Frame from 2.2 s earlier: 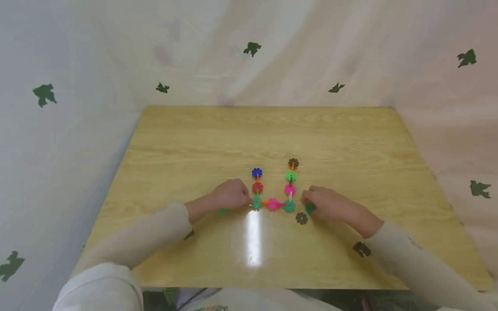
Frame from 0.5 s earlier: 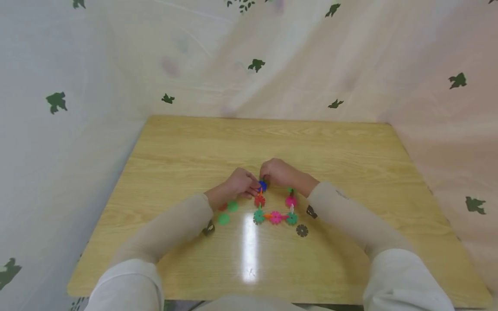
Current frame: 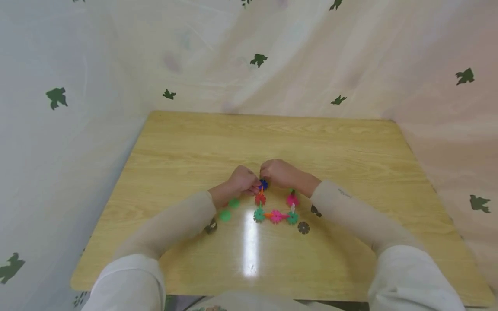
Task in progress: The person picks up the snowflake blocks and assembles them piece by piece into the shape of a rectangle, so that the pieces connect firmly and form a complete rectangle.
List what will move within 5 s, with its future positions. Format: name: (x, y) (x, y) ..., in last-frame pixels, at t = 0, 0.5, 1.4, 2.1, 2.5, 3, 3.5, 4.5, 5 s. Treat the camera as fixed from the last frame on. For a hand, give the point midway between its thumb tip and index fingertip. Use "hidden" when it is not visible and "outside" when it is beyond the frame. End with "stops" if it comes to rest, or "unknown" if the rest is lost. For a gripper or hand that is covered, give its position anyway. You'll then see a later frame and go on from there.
brown snowflake block: (303, 227) (307, 219) (314, 204) (264, 169) stops
light green snowflake block: (234, 203) (234, 203) (234, 203) (234, 203) (234, 203) (234, 203) (234, 203) (273, 170) (271, 170)
left hand: (261, 185) (262, 185) (262, 185) (261, 184) (260, 185) (260, 184) (250, 180) (263, 171) (262, 171)

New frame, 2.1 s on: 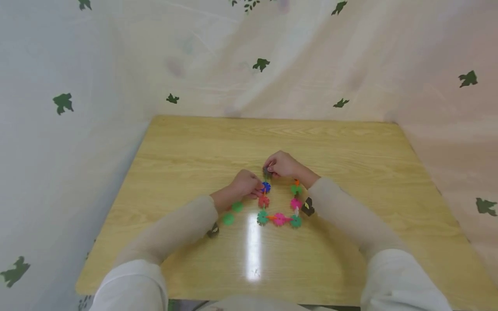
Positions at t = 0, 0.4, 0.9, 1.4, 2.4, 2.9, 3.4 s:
light green snowflake block: (237, 206) (237, 206) (237, 206) (237, 206) (276, 173) stops
left hand: (264, 187) (263, 188) (264, 187) (253, 183) (266, 174) stops
right hand: (267, 169) (265, 172) (262, 167) (249, 204) (277, 173) stops

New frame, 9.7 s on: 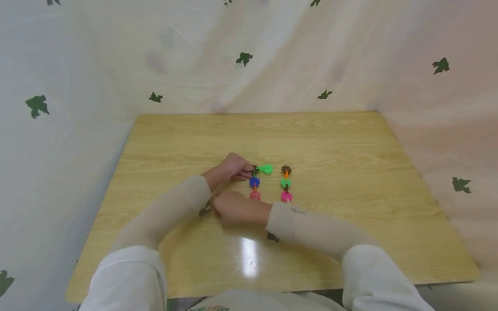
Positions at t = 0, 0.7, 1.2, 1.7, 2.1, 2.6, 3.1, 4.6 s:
multicolored snowflake block frame: (286, 197) (271, 214) (271, 214) (271, 215) (271, 215) (270, 216) (271, 213) (273, 212)
right hand: (224, 214) (277, 166) (276, 170) (274, 170) (274, 168) (282, 171) (282, 166) unknown

